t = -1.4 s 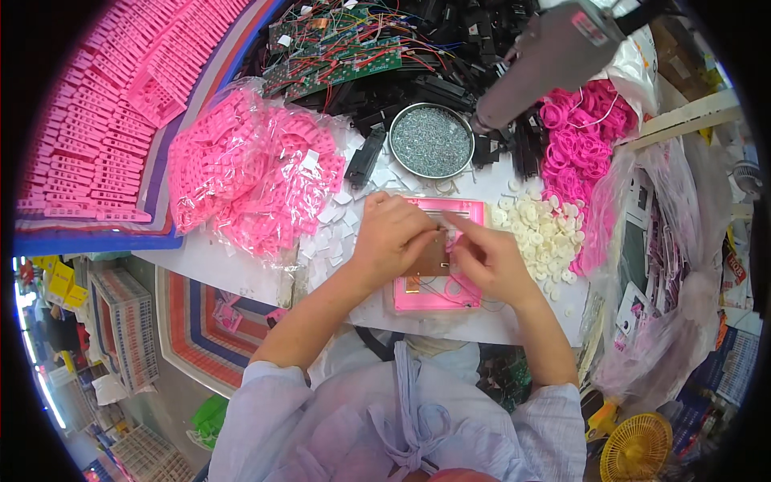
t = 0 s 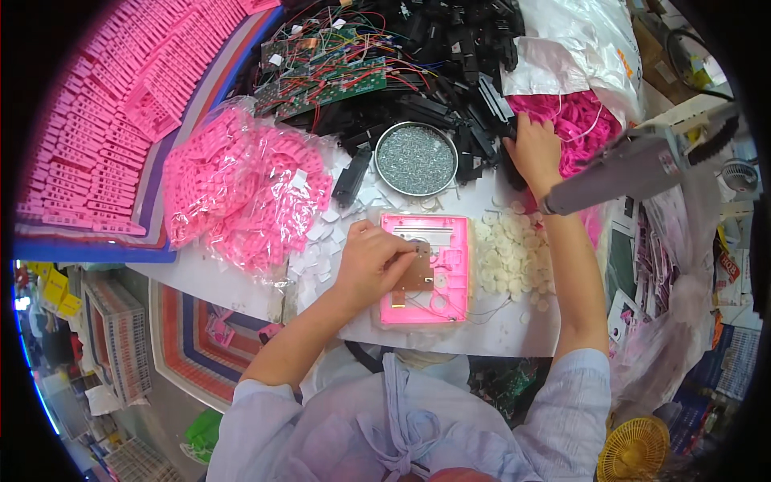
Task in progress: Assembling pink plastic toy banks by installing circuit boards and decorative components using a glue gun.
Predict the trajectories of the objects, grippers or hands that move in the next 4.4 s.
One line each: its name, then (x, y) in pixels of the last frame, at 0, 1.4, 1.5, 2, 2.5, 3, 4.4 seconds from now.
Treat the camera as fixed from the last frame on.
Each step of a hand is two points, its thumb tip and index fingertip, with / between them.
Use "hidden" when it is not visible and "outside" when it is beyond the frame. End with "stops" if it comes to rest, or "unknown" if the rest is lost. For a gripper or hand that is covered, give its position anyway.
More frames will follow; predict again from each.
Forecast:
black plastic slot mechanism: hidden (436, 252) (434, 254) (421, 268) (417, 269) (415, 265) (412, 274)
left hand: (410, 256)/(408, 251) (409, 245)/(409, 239) (409, 245)/(408, 238) (408, 256)/(406, 252) (400, 270)/(406, 259) (405, 250)/(403, 244) (407, 262)/(398, 259)
right hand: (508, 139)/(522, 124) (457, 269)/(448, 234) (455, 272)/(446, 237) (443, 284)/(431, 251) (439, 283)/(422, 260) (438, 283)/(428, 250) (430, 284)/(422, 263)

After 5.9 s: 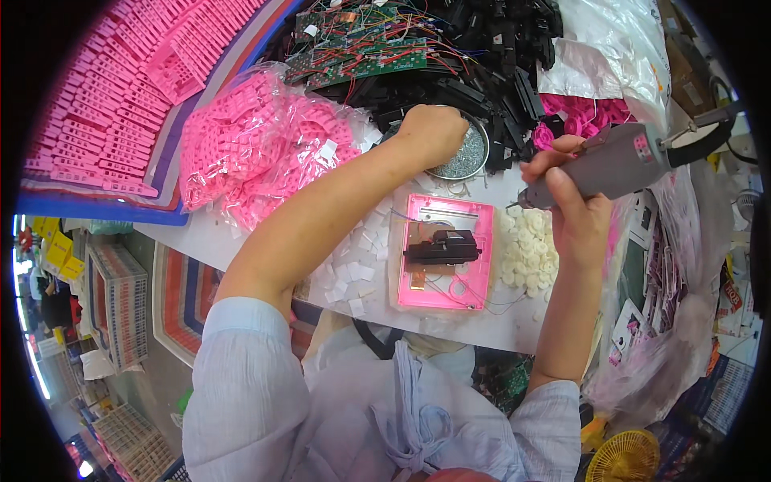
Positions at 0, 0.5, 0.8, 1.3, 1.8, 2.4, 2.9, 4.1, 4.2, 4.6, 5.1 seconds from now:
black plastic slot mechanism: (443, 248) (443, 248) (443, 248) (441, 247) (438, 250) (439, 251) (439, 252) (453, 214) stops
gray electric screwdriver: (602, 166) (593, 291) (588, 293) (565, 269) (528, 247) (521, 256) (521, 256) (642, 69) (642, 69) (642, 69) (569, 207)
left hand: (461, 140)/(455, 135) (448, 278)/(454, 268) (448, 281)/(452, 271) (437, 276)/(431, 243) (435, 274)/(434, 240) (436, 272)/(435, 241) (437, 273)/(435, 241) (427, 254)/(418, 206) (429, 255)/(429, 208) (433, 259)/(435, 214) (445, 185)/(445, 166)
right hand: (549, 173)/(554, 140) (528, 303)/(544, 263) (527, 308)/(544, 271) (494, 270)/(516, 239) (460, 248)/(479, 226) (453, 250)/(468, 230) (453, 250)/(468, 229) (476, 213)/(486, 223) (480, 204)/(499, 211) (480, 241)/(466, 204) (526, 204)/(521, 166)

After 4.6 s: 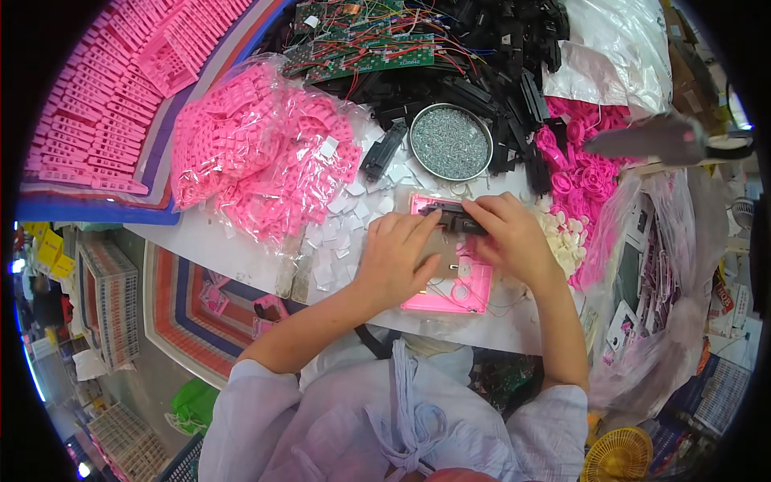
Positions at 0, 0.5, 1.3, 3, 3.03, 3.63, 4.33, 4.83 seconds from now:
pink plastic panel with circuit board: (448, 257) (448, 257) (448, 257) (448, 257) (446, 258) (207, 349) hidden hidden
black plastic slot mechanism: (455, 218) (459, 215) (459, 215) (459, 215) (460, 215) (197, 325) hidden hidden
gray electric screwdriver: (651, 140) (578, 213) (623, 243) (572, 174) (576, 161) (605, 100) stops
left hand: (434, 260)/(437, 214) (446, 184)/(446, 165) (469, 262)/(463, 254) (458, 228)/(468, 193) (453, 227)/(463, 190) (198, 330)/(190, 312) (425, 320)/(437, 304) (443, 314)/(462, 278)
right hand: (480, 242)/(468, 205) (529, 207)/(525, 168) (546, 248)/(563, 181) (491, 180)/(499, 157) (498, 171)/(503, 144) (577, 193)/(574, 184) (587, 193)/(589, 188) (470, 254)/(478, 250)

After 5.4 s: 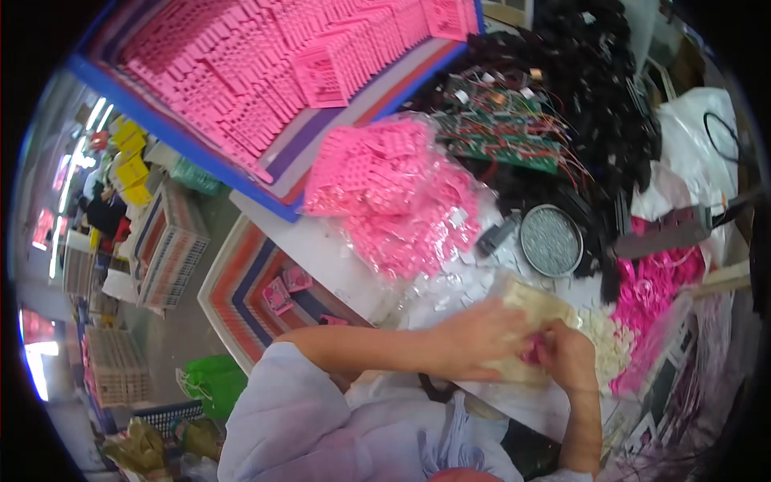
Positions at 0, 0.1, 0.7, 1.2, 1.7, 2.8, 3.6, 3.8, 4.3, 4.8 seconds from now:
pink plastic panel with keypad holes: hidden hidden hidden (329, 111) (512, 287) (536, 322) (521, 325) (515, 322) (509, 329) (500, 318)
cartoon-printed decorative faceplate: hidden hidden hidden hidden (647, 425) (515, 316) (503, 327) (499, 328) (495, 333) (491, 328)
left hand: (496, 373)/(530, 344) (469, 273)/(477, 235) (336, 96)/(331, 99) (280, 108)/(276, 85) (478, 288)/(492, 277) (490, 307)/(484, 263) (492, 338)/(490, 265) (488, 341)/(483, 268) (495, 350)/(483, 274) (472, 269)/(483, 270)
right hand: (543, 343)/(549, 331) (555, 352)/(562, 337) (577, 407)/(587, 401) (638, 424)/(644, 417) (634, 438)/(646, 429) (530, 350)/(537, 323) (534, 349)/(532, 323) (509, 360)/(528, 323) (503, 369)/(517, 330) (493, 385)/(506, 338)

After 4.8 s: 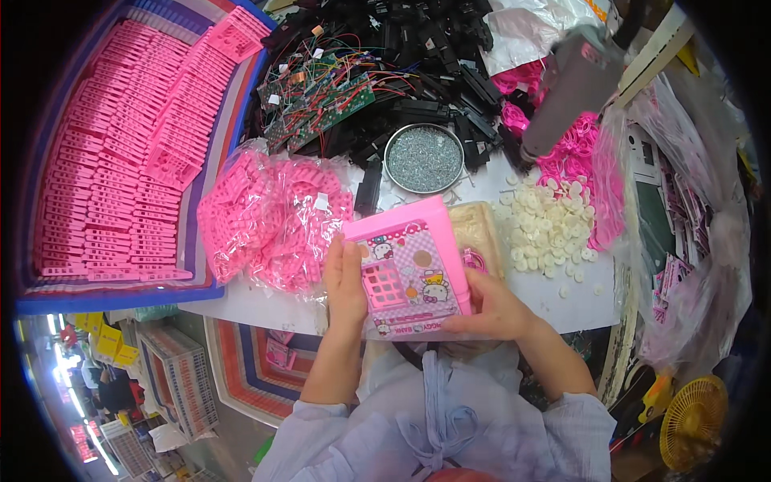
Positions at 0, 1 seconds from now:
left hand: (349, 243)/(363, 235) (333, 233)/(362, 238)

